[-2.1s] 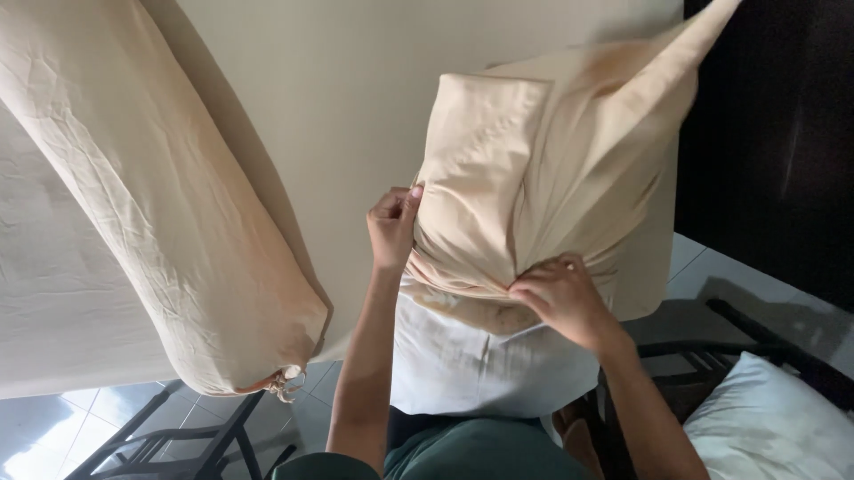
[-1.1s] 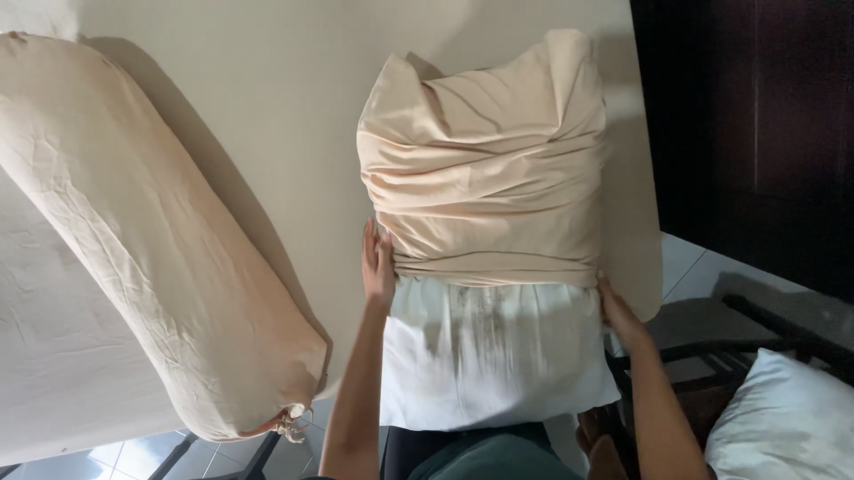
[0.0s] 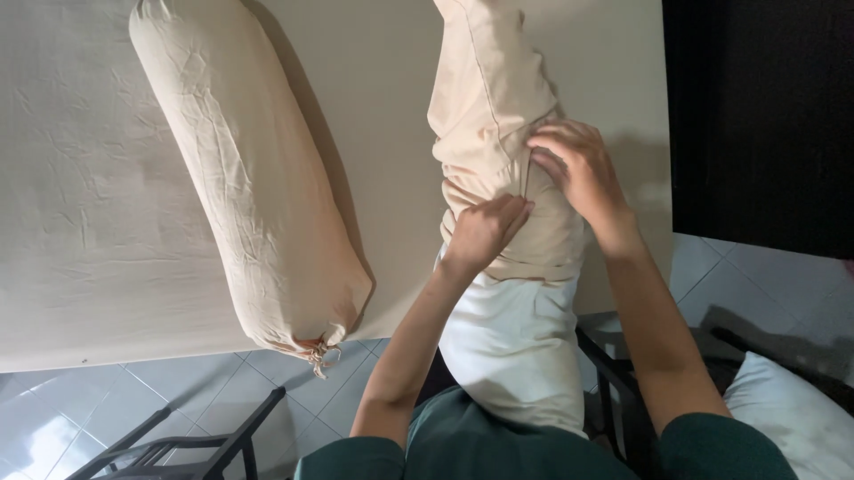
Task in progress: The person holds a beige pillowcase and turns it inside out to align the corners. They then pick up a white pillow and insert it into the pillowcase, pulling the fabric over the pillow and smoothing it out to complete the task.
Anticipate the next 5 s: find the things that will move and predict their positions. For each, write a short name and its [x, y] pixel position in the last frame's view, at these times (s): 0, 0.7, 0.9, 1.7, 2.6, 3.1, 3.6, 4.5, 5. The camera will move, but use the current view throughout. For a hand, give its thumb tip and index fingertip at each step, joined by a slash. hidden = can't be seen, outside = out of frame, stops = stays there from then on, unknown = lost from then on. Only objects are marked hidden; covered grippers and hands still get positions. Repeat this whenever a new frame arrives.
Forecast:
beige pillowcase: [500, 140] [505, 134] [514, 152] [506, 148] [487, 156] [536, 162] [558, 168] [544, 194] [542, 189]
white pillow: [514, 340] [506, 316] [512, 322] [489, 321] [517, 306] [511, 326] [521, 328] [519, 347] [526, 338]
left hand: [531, 208]/[518, 218] [490, 236]/[476, 207] [504, 263]/[485, 249] [454, 238]/[458, 231] [458, 255]/[391, 240] [489, 267]/[476, 221] [470, 155]/[483, 168] [466, 223]/[466, 236] [464, 199]/[456, 212]
right hand: [530, 157]/[525, 141] [542, 230]/[538, 197] [552, 253]/[561, 208] [513, 305]/[525, 296] [500, 215]/[504, 215] [513, 226]/[528, 199] [529, 219]/[542, 214] [574, 197]/[572, 192] [623, 200]/[624, 173]

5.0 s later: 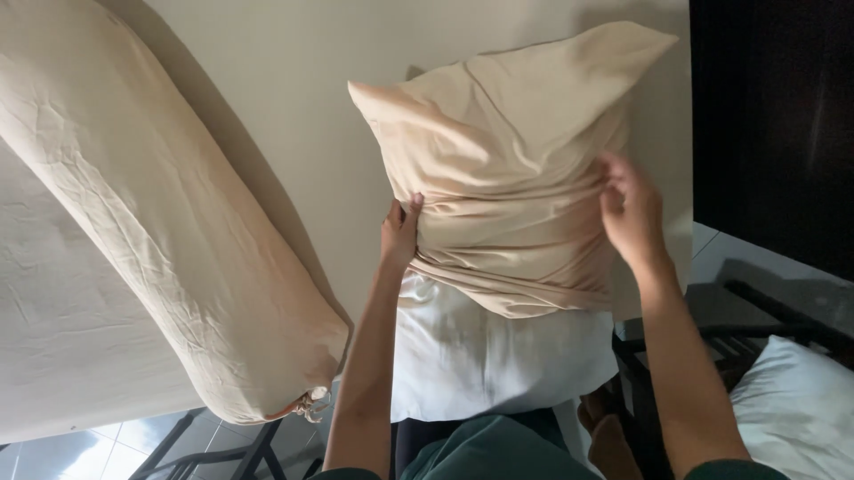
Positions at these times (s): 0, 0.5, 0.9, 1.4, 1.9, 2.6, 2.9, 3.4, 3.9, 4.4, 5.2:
beige pillowcase: [507, 180] [500, 179] [501, 194] [505, 191] [506, 189] [551, 177] [544, 192] [507, 191] [510, 159] [508, 154] [470, 197]
white pillow: [500, 357] [507, 362] [512, 367] [518, 360] [493, 357] [508, 362] [482, 378] [499, 372] [481, 335] [446, 378] [453, 398]
left hand: [419, 199]/[415, 209] [545, 125]/[523, 89] [587, 45]/[573, 39] [623, 57]/[563, 96] [587, 181]/[557, 127] [403, 160]/[436, 148] [425, 193]/[431, 198] [437, 246]/[393, 208] [461, 257]/[440, 220] [412, 252]/[416, 244] [463, 274]/[441, 247]
right hand: [603, 189]/[603, 156] [625, 144]/[606, 152] [608, 242]/[589, 245] [644, 163]/[621, 189] [605, 253]/[593, 253] [508, 240]/[515, 205] [492, 297]/[486, 293] [554, 308]/[556, 308] [580, 315]/[584, 312] [403, 390]/[456, 412] [505, 261]/[502, 251]

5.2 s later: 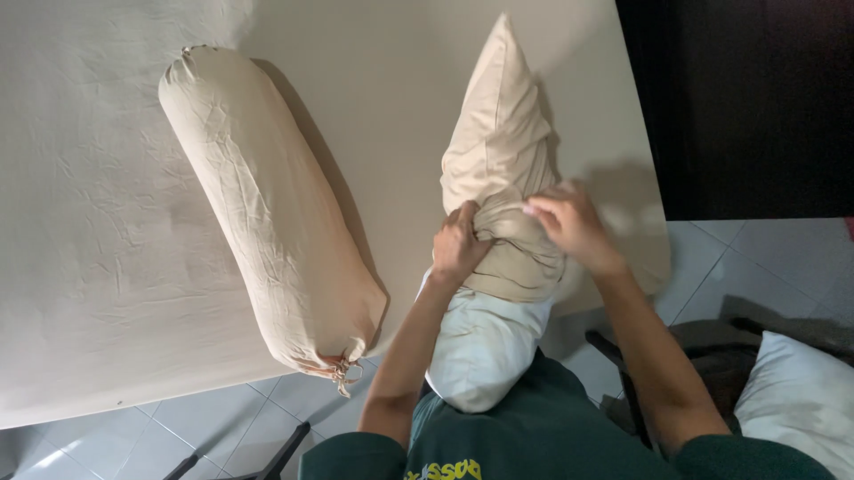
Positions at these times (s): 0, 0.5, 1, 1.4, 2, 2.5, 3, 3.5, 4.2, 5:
beige pillowcase: [500, 167] [499, 144] [503, 164] [482, 153] [473, 150] [475, 153] [471, 152] [478, 147] [441, 165] [507, 186]
white pillow: [483, 344] [481, 308] [486, 330] [475, 311] [471, 314] [470, 318] [470, 310] [477, 287] [438, 300] [550, 326]
left hand: [494, 238]/[477, 213] [465, 243]/[454, 224] [486, 282]/[464, 288] [463, 233]/[451, 229] [457, 208]/[453, 186] [476, 232]/[465, 207] [444, 222]/[437, 207] [482, 260]/[448, 217] [402, 294]/[369, 268] [450, 319]/[435, 315]
right hand: [528, 212]/[525, 207] [526, 249]/[527, 217] [528, 184]/[531, 180] [504, 225]/[503, 216] [493, 220]/[489, 216] [499, 161]/[500, 158] [512, 224]/[505, 220] [529, 206]/[522, 203] [518, 247]/[514, 238] [543, 305]/[547, 301]

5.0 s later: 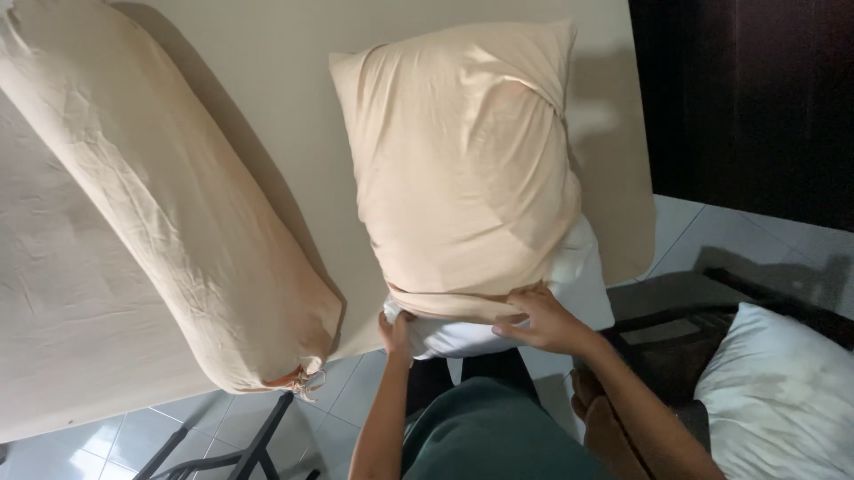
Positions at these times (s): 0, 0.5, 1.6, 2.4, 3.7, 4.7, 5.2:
beige pillowcase: [460, 167] [457, 135] [409, 161] [376, 128] [403, 169] [431, 172] [414, 154]
white pillow: [514, 320] [524, 308] [442, 345] [418, 308] [433, 329] [437, 346] [429, 315]
left hand: [412, 310]/[396, 305] [478, 202]/[432, 145] [398, 272]/[379, 256] [371, 247]/[346, 253] [427, 302]/[411, 282] [388, 286]/[364, 284] [396, 319]/[329, 272]
right hand: [504, 316]/[509, 309] [520, 186]/[516, 229] [429, 252]/[431, 273] [414, 220]/[417, 206] [475, 297]/[459, 281] [411, 351]/[421, 351] [451, 252]/[457, 224]

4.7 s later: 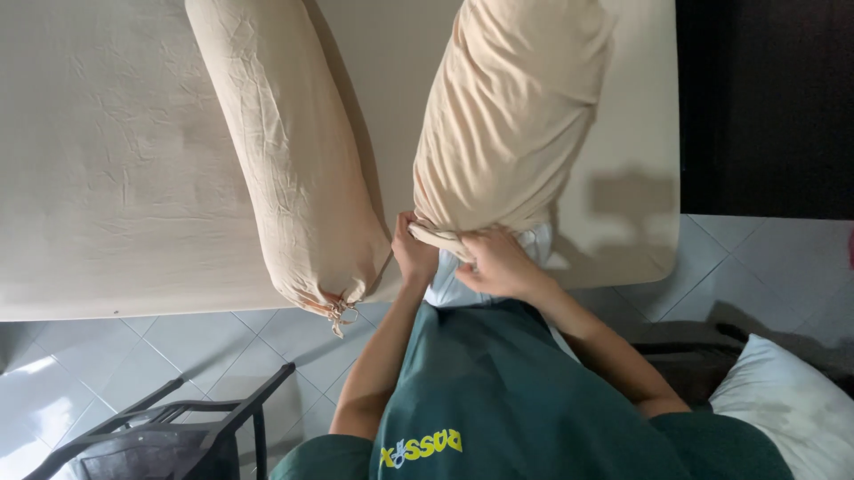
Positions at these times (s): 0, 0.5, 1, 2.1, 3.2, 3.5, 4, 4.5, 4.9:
beige pillowcase: [507, 120] [491, 114] [505, 127] [555, 164] [555, 163] [533, 146] [549, 167] [529, 130] [521, 142]
white pillow: [480, 277] [474, 261] [495, 275] [571, 308] [565, 304] [577, 268] [576, 304] [547, 259] [548, 276]
left hand: [441, 231]/[422, 223] [450, 245]/[395, 206] [443, 239]/[417, 233] [476, 216]/[483, 216] [479, 197]/[480, 203] [468, 165]/[441, 173] [480, 165]/[457, 173] [464, 62]/[455, 37] [580, 128]/[572, 114]
right hand: [464, 261]/[474, 259] [502, 211]/[510, 190] [485, 231]/[499, 238] [504, 196]/[501, 167] [533, 152]/[517, 136] [604, 108]/[587, 82] [628, 155]/[632, 156] [602, 114]/[599, 129] [613, 142]/[601, 154]

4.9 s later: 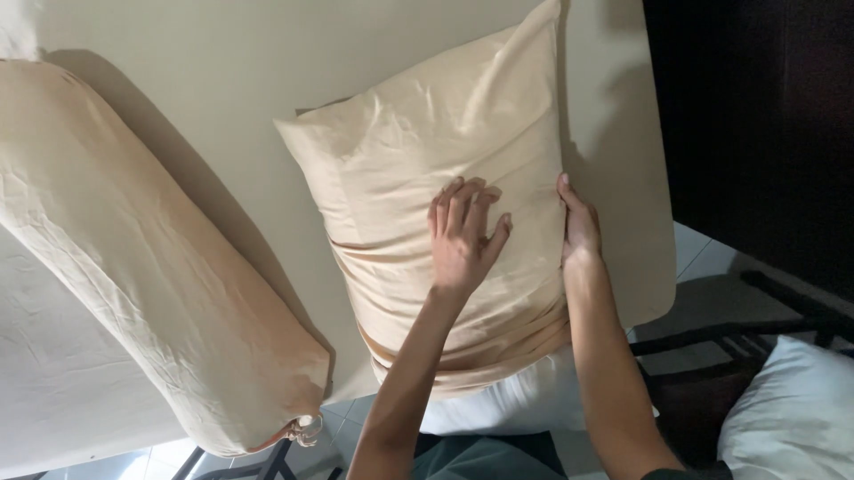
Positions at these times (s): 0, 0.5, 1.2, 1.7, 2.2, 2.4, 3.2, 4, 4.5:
beige pillowcase: [447, 213] [451, 211] [456, 221] [459, 214] [474, 200] [471, 200] [378, 210] [375, 219] [348, 219]
white pillow: [500, 403] [498, 401] [502, 405] [497, 398] [495, 386] [487, 388] [438, 403] [426, 383] [424, 370]
left hand: [510, 213]/[497, 196] [528, 216]/[521, 213] [533, 234]/[526, 238] [381, 261]/[351, 256] [393, 285]/[390, 269] [390, 309]/[406, 299] [412, 333]/[412, 331] [372, 317]/[365, 324] [411, 373]/[366, 309]
right hand: [566, 178]/[555, 185] [576, 210]/[563, 213] [577, 201]/[574, 216] [497, 253]/[497, 251] [428, 262]/[434, 260] [446, 311]/[449, 304] [440, 222]/[444, 221] [427, 307]/[423, 298] [451, 311]/[444, 280]

